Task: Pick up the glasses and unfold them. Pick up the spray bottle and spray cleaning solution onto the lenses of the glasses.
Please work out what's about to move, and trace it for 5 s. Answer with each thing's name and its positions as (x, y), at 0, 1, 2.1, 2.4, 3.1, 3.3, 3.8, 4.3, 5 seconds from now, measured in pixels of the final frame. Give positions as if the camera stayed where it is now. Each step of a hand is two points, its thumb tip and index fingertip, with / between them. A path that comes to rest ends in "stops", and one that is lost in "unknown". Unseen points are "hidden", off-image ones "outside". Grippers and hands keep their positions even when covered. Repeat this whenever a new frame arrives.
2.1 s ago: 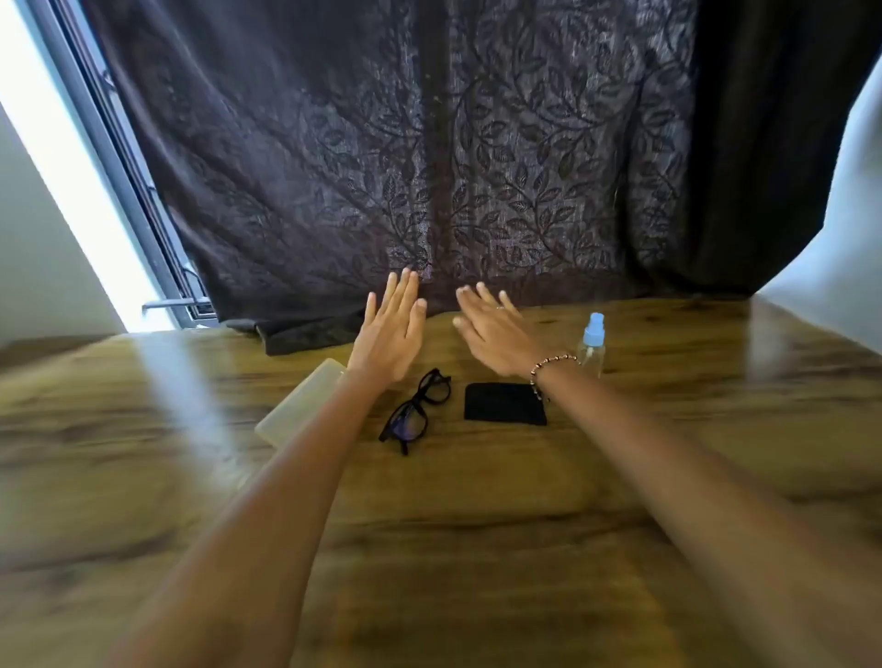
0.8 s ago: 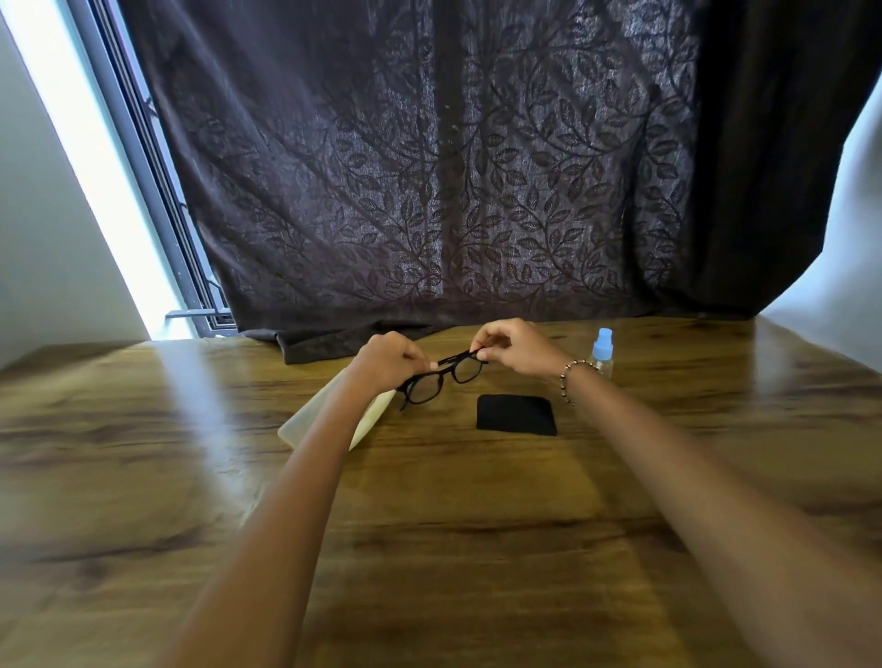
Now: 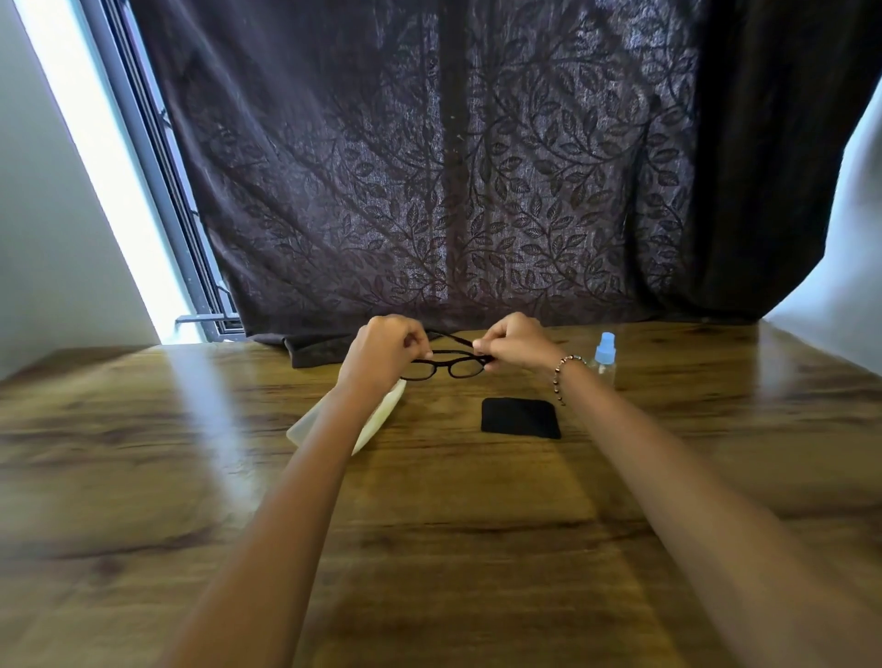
black-framed glasses: (444, 362) (465, 344) (502, 318) (515, 311) (497, 274) (508, 286) (491, 284) (484, 284) (476, 281)
clear spray bottle with blue top: (605, 358) (605, 358) (605, 358) (609, 366) (552, 264) (542, 262) (526, 272) (513, 275) (496, 272)
left hand: (427, 352)/(428, 355) (407, 345)/(426, 330) (447, 325)/(447, 311) (458, 321)/(458, 308) (464, 299)/(455, 288) (458, 299)/(454, 285) (452, 293)/(447, 281) (452, 291)/(446, 279) (439, 290)/(437, 277)
right hand: (473, 344)/(477, 355) (508, 332)/(508, 335) (577, 363)/(576, 317) (593, 384)/(596, 342) (535, 275)/(530, 232) (516, 294)/(517, 242) (504, 303)/(493, 256) (502, 305)/(484, 251) (488, 303)/(471, 245)

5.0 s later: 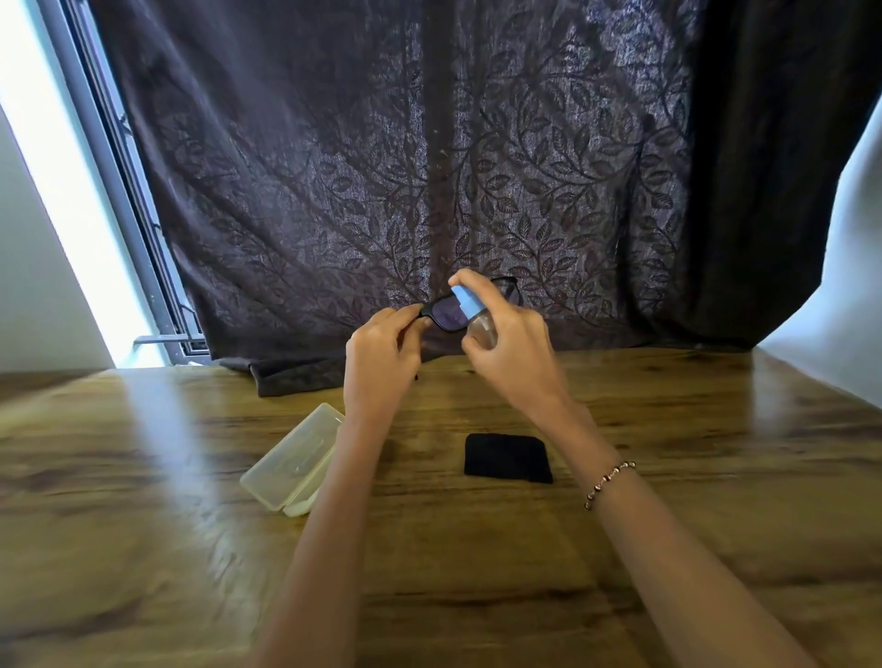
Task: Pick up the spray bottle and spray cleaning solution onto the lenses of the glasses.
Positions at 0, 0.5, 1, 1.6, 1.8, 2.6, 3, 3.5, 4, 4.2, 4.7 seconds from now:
clear spray bottle with blue top: (477, 315) (473, 327) (529, 297) (519, 309) (521, 308) (530, 307) (521, 317) (529, 313) (564, 371) (564, 379) (570, 386)
left hand: (419, 317)/(416, 303) (417, 322)/(416, 304) (397, 321)/(401, 304) (395, 321)/(397, 303) (395, 322)/(398, 303) (394, 323)/(396, 303) (398, 324)/(400, 306) stops
right hand: (472, 333)/(453, 269) (470, 343)/(447, 279) (510, 304)/(507, 245) (509, 326)/(495, 263) (513, 325)/(497, 265) (516, 324)/(508, 261) (507, 328)/(498, 270) (509, 325)/(508, 273) (548, 358)/(555, 351) (546, 370)/(554, 359) (544, 375)/(576, 340)

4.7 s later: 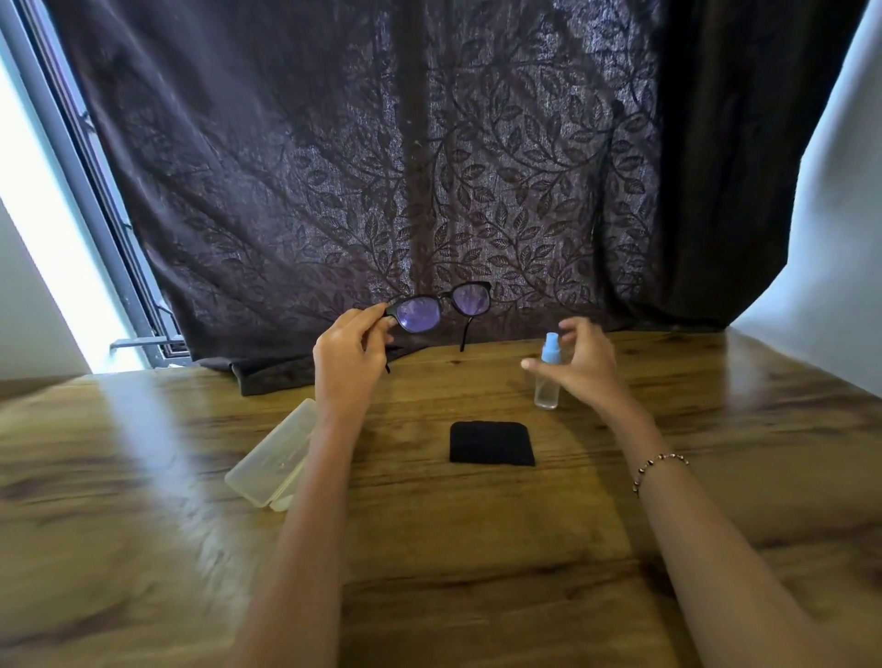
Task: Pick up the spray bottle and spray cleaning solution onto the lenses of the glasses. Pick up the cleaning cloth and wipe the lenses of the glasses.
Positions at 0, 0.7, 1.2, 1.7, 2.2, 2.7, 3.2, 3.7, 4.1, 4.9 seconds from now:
black-framed glasses: (444, 302) (441, 299) (442, 303) (419, 320) (473, 319) (465, 352) (465, 351) (470, 352) (441, 356) (453, 348)
black cleaning cloth: (491, 443) (473, 426) (471, 321) (441, 332) (456, 358) (452, 389) (449, 393) (441, 385) (454, 367) (415, 381)
left hand: (380, 320)/(382, 304) (383, 319)/(383, 306) (396, 319)/(392, 309) (402, 315)/(406, 301) (427, 348)/(430, 349) (419, 382)/(428, 383) (411, 374)/(428, 374) (407, 370)/(417, 374) (398, 357)/(408, 364) (395, 357)/(408, 365)
right hand: (525, 361)/(555, 326) (450, 402)/(456, 402) (482, 286)/(490, 295) (447, 311)/(470, 307) (461, 352)/(468, 338) (452, 366)/(447, 370) (442, 372)/(438, 366) (433, 371)/(440, 368) (462, 362)/(458, 351) (435, 390)/(423, 361)

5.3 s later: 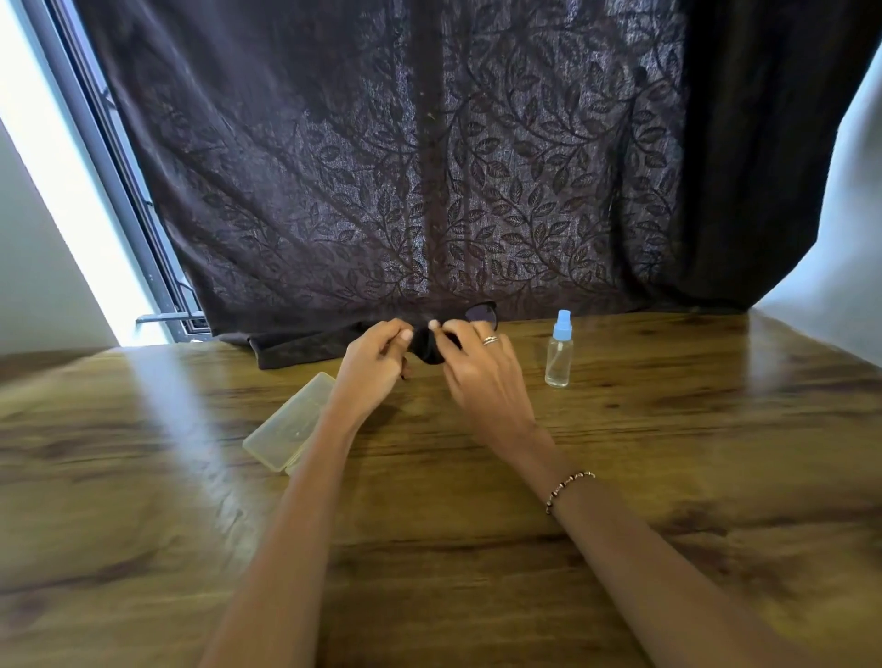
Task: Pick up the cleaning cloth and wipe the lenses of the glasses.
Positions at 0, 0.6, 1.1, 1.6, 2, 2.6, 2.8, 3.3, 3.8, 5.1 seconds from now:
black-framed glasses: (464, 318) (467, 321) (462, 322) (461, 324) (450, 319) (456, 322) (448, 321) (454, 323) (440, 325) (432, 338)
black cleaning cloth: (429, 346) (425, 349) (430, 350) (421, 350) (428, 347) (417, 354) (418, 358) (413, 356) (429, 355) (457, 343)
left hand: (404, 332)/(417, 340) (405, 335)/(422, 338) (402, 335)/(418, 341) (400, 334)/(416, 340) (394, 331)/(409, 337) (395, 332)/(412, 338) (389, 331)/(405, 339) (391, 332)/(407, 343) (383, 333)/(397, 343) (376, 340)/(388, 346)
right hand: (452, 356)/(442, 325) (447, 358)/(436, 324) (459, 368)/(445, 327) (445, 368)/(430, 337) (454, 364)/(446, 333) (441, 369)/(429, 339) (434, 386)/(421, 355) (432, 377)/(417, 348) (448, 358)/(445, 332) (463, 345)/(459, 330)

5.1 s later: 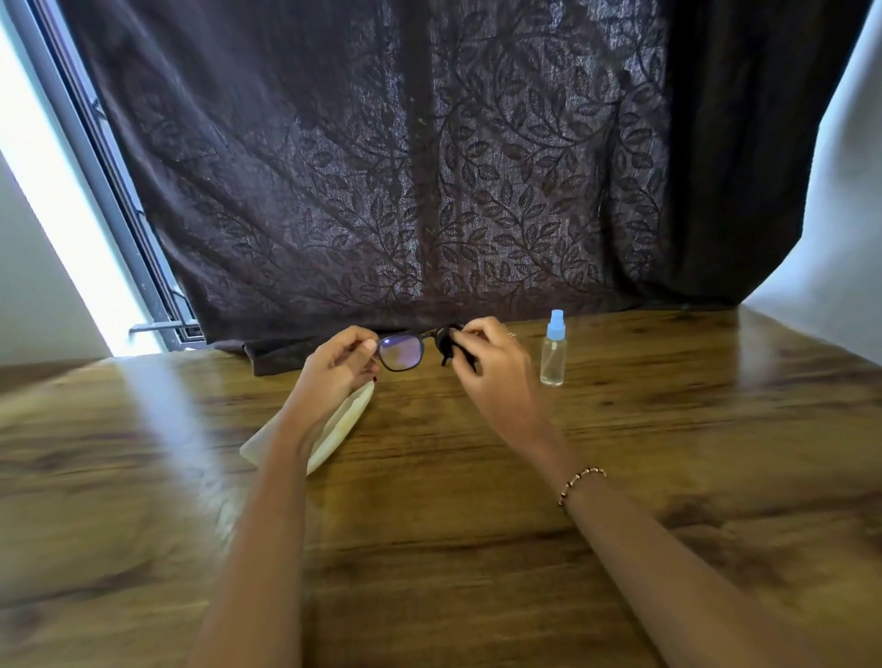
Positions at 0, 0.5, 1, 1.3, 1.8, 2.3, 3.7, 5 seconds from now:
black cleaning cloth: (452, 344) (453, 347) (445, 361) (441, 352) (458, 332) (441, 328) (443, 326) (435, 339)
left hand: (372, 343)/(384, 349) (375, 340)/(390, 348) (426, 331)/(427, 336) (424, 324)/(426, 329) (426, 319)/(429, 323) (423, 310)/(429, 317) (425, 311)/(433, 320) (418, 302)/(419, 309)
right hand: (458, 346)/(454, 332) (468, 361)/(464, 348) (457, 373)/(457, 360) (461, 364)/(448, 346) (468, 347)/(463, 324) (453, 345)/(447, 324) (455, 338)/(451, 320) (445, 351)/(443, 339)

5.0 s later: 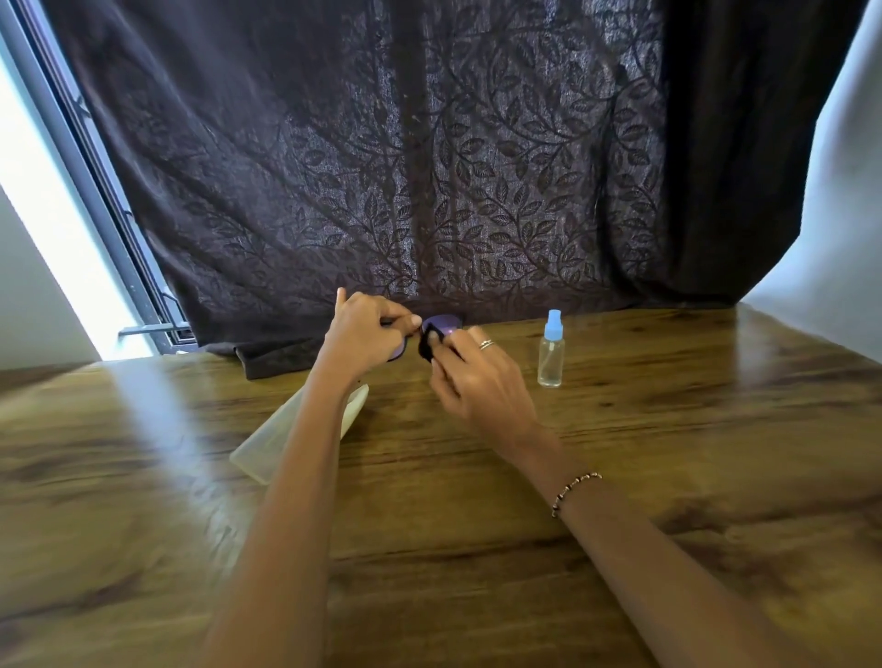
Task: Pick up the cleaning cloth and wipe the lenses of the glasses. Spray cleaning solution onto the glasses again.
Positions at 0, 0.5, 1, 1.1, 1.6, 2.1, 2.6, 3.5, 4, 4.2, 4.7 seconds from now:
black-framed glasses: (416, 332) (413, 332) (415, 327) (413, 327) (398, 313) (394, 327) (396, 326) (431, 301) (462, 292) (465, 295) (474, 301)
clear spray bottle with blue top: (551, 350) (551, 350) (551, 350) (551, 350) (551, 350) (551, 350) (551, 350) (541, 347) (462, 319) (466, 322) (475, 321)
black cleaning cloth: (430, 342) (443, 324) (500, 412) (500, 414) (493, 413) stops
left hand: (413, 303)/(414, 311) (409, 305)/(413, 313) (404, 305)/(409, 310) (404, 305)/(409, 313) (382, 302)/(398, 303) (400, 296)/(408, 284) (406, 287)/(401, 270) (385, 310)/(376, 307) (416, 305)/(403, 304) (419, 308)/(405, 305) (429, 307)/(416, 305)
right hand: (440, 354)/(439, 341) (452, 337)/(450, 320) (482, 389)/(493, 407) (485, 392)/(496, 409) (477, 305)/(452, 314) (450, 311)/(442, 309) (443, 306)/(431, 291) (533, 345)/(545, 299) (443, 323)/(441, 280) (452, 331)/(446, 287) (468, 336)/(456, 279)

